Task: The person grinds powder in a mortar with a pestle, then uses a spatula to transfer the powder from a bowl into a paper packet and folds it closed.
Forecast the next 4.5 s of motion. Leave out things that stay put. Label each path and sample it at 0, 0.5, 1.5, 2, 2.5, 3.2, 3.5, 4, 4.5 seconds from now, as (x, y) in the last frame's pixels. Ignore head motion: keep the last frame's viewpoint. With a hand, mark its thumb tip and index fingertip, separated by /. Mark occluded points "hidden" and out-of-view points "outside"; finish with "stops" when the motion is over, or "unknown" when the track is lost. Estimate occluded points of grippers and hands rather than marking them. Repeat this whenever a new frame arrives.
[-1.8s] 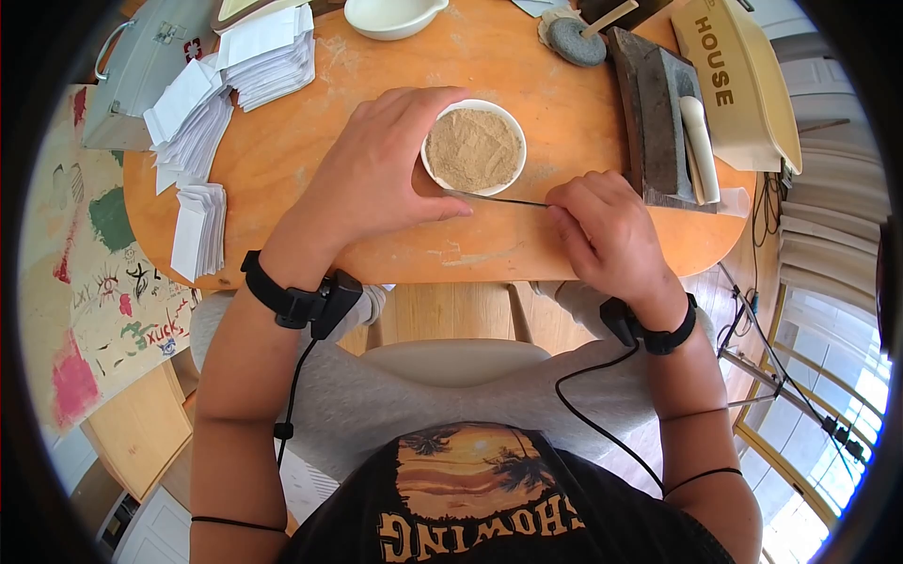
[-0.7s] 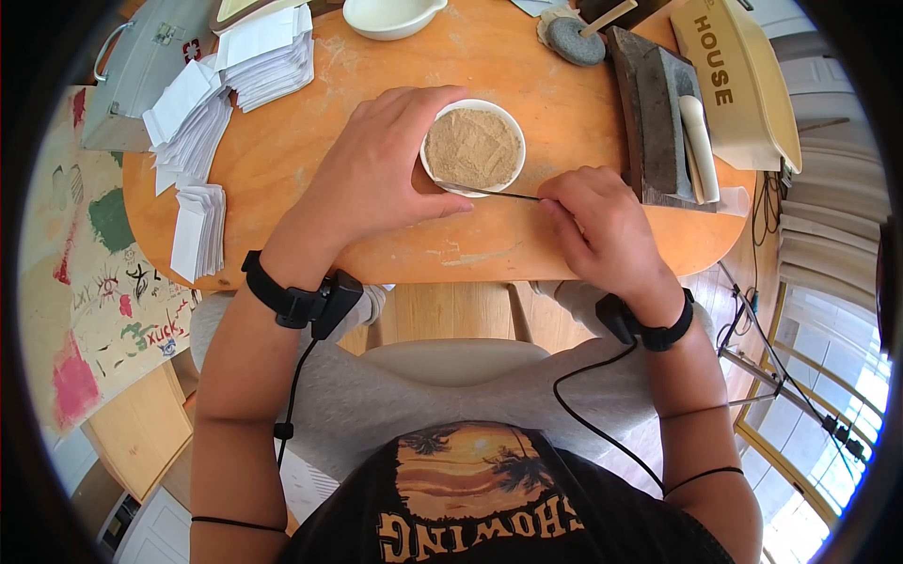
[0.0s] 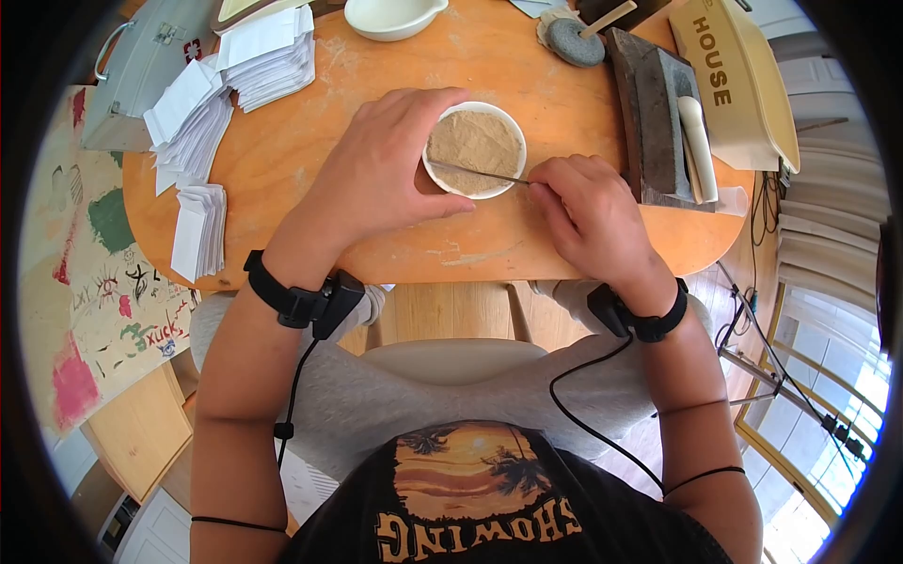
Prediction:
thin metal spatula: (494, 176) (494, 167) (490, 168) (493, 162) (500, 150) (498, 154) (506, 148) (512, 149) (516, 150)
right hand: (537, 190)/(538, 185) (534, 184)/(538, 181) (531, 182)/(535, 181) (531, 178)/(536, 177) (536, 174)/(541, 173) (535, 175)/(540, 176) (540, 172)/(545, 172) (546, 172)/(552, 174) (552, 175)/(556, 176)

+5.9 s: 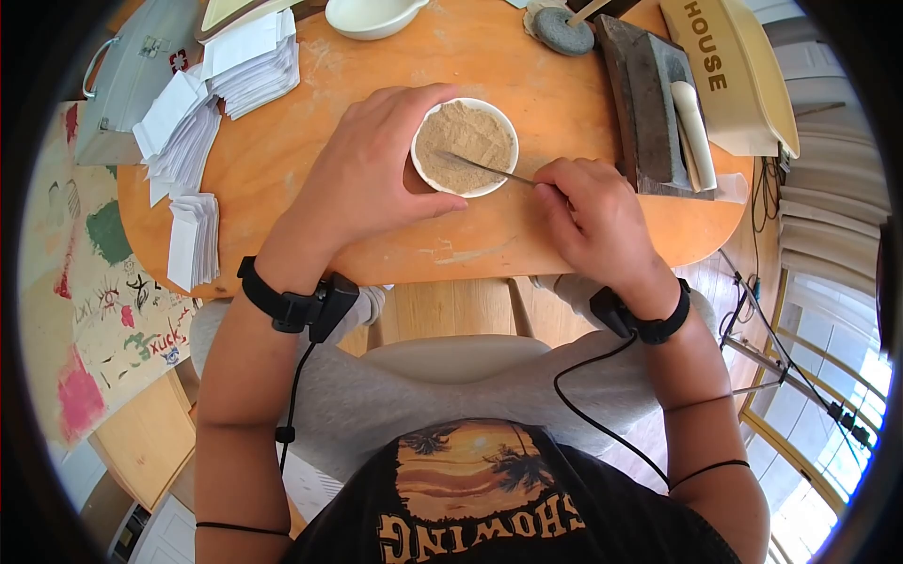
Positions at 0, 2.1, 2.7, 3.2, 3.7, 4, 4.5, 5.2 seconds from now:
thin metal spatula: (504, 173) (506, 164) (512, 149) (518, 144) (527, 139) (518, 149) (502, 156) (517, 140)
right hand: (543, 190)/(545, 188) (548, 180)/(549, 177) (550, 173)/(552, 172) (555, 168)/(557, 168) (561, 166)/(564, 166) (558, 171)/(560, 171) (543, 175)/(546, 175) (554, 167)/(557, 167)

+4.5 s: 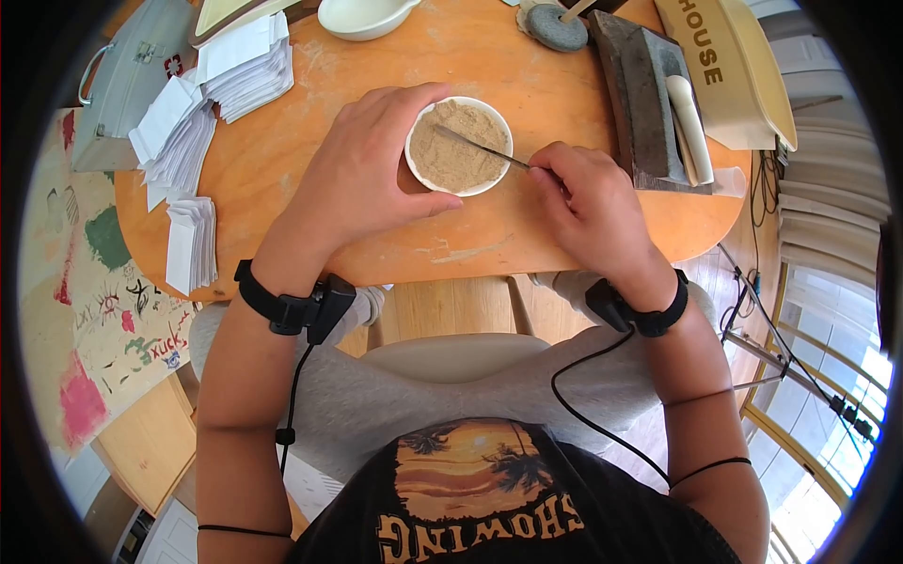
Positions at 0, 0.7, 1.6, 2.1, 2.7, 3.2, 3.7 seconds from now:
thin metal spatula: (497, 154) (511, 138) (521, 140) (522, 136) (514, 137) (511, 166) (515, 155)
right hand: (538, 172)/(542, 172) (549, 164)/(552, 164) (559, 165)/(562, 164) (560, 161)/(562, 159) (558, 163)/(558, 158) (557, 171)/(556, 165) (562, 164)/(561, 156)

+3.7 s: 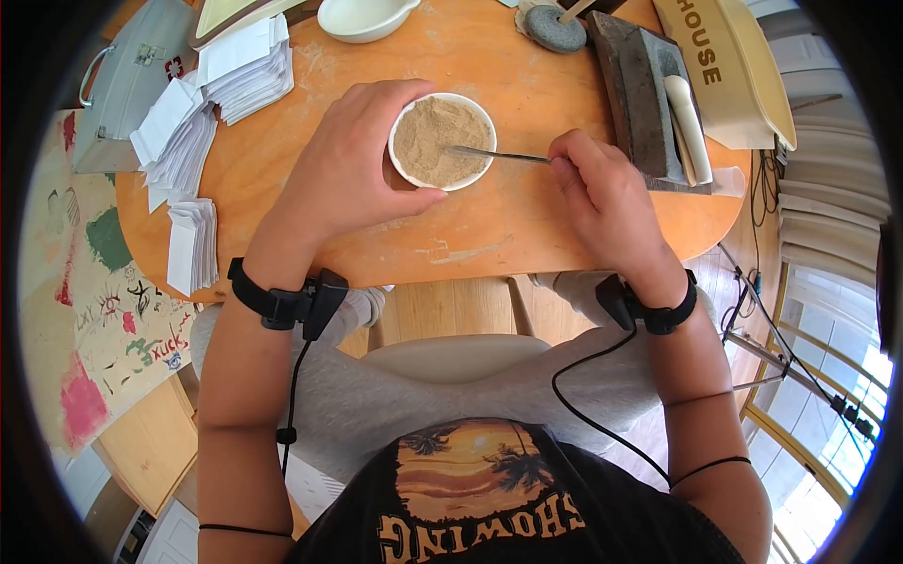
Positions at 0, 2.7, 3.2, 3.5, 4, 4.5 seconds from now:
thin metal spatula: (514, 157) (498, 133) (501, 162) (514, 147) (516, 155) (518, 159)
right hand: (561, 164)/(560, 157) (537, 162)/(538, 159) (550, 181)/(548, 179) (560, 175)/(559, 172) (561, 188)/(561, 187) (564, 195)/(566, 196)

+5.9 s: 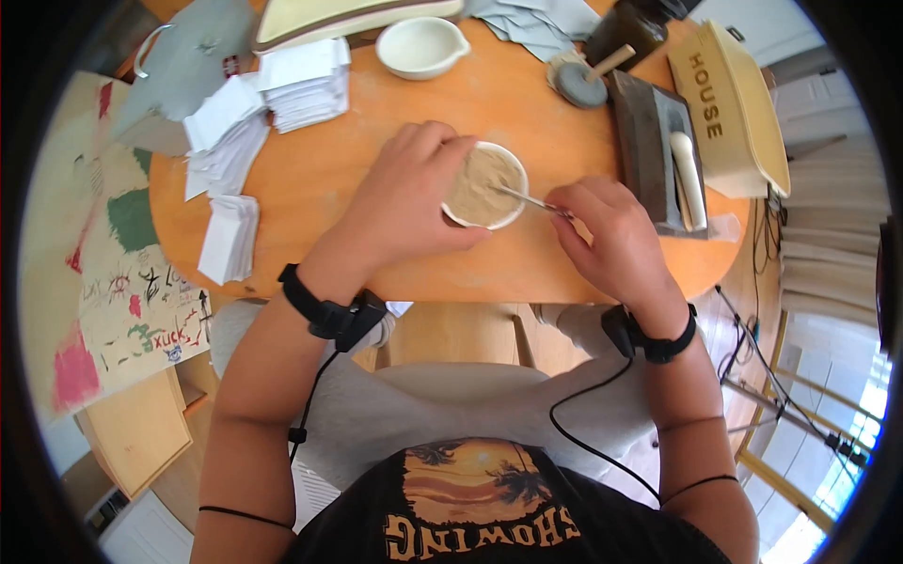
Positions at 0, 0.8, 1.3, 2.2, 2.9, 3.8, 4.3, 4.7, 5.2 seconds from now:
white paper packet: (224, 111) (236, 101) (229, 105) (454, 199) (475, 99) (367, 141) (385, 155) (415, 158) (418, 159)
left hand: (469, 223)/(471, 139) (242, 114)/(233, 88) (216, 148)/(210, 101) (422, 247)/(449, 154) (455, 226)/(399, 59) (404, 191)/(389, 112) (407, 199)/(379, 125) (414, 199)/(396, 123) (416, 201)/(404, 123)
right hand: (560, 218)/(560, 207) (585, 176)/(589, 146) (612, 162)/(618, 127) (499, 246)/(502, 123) (486, 213)/(509, 69) (503, 176)/(527, 86) (551, 212)/(569, 181) (549, 204)/(553, 189) (554, 202)/(554, 198)

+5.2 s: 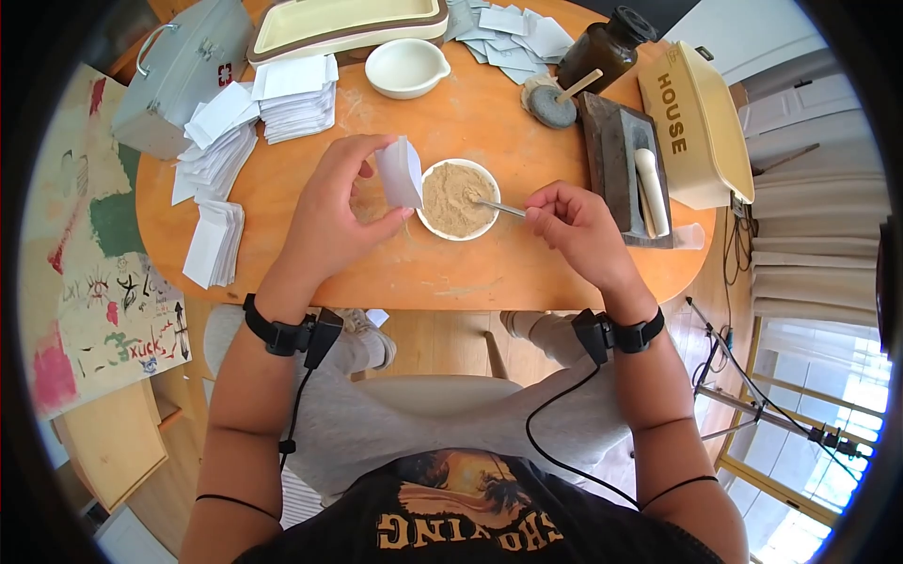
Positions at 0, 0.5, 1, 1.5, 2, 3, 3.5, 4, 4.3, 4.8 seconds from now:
thin metal spatula: (508, 209) (516, 203) (488, 195) (494, 192) (511, 203) (485, 197) (469, 193) (512, 214) (503, 216) (516, 196)
white paper packet: (401, 173) (407, 177) (418, 184) stops
left hand: (397, 213)/(389, 139) (406, 213)/(397, 145) (413, 218)/(410, 152) (408, 218)/(401, 150) (406, 212)/(398, 149) (410, 218)/(405, 152) (413, 221)/(405, 153) (407, 213)/(398, 154) stops

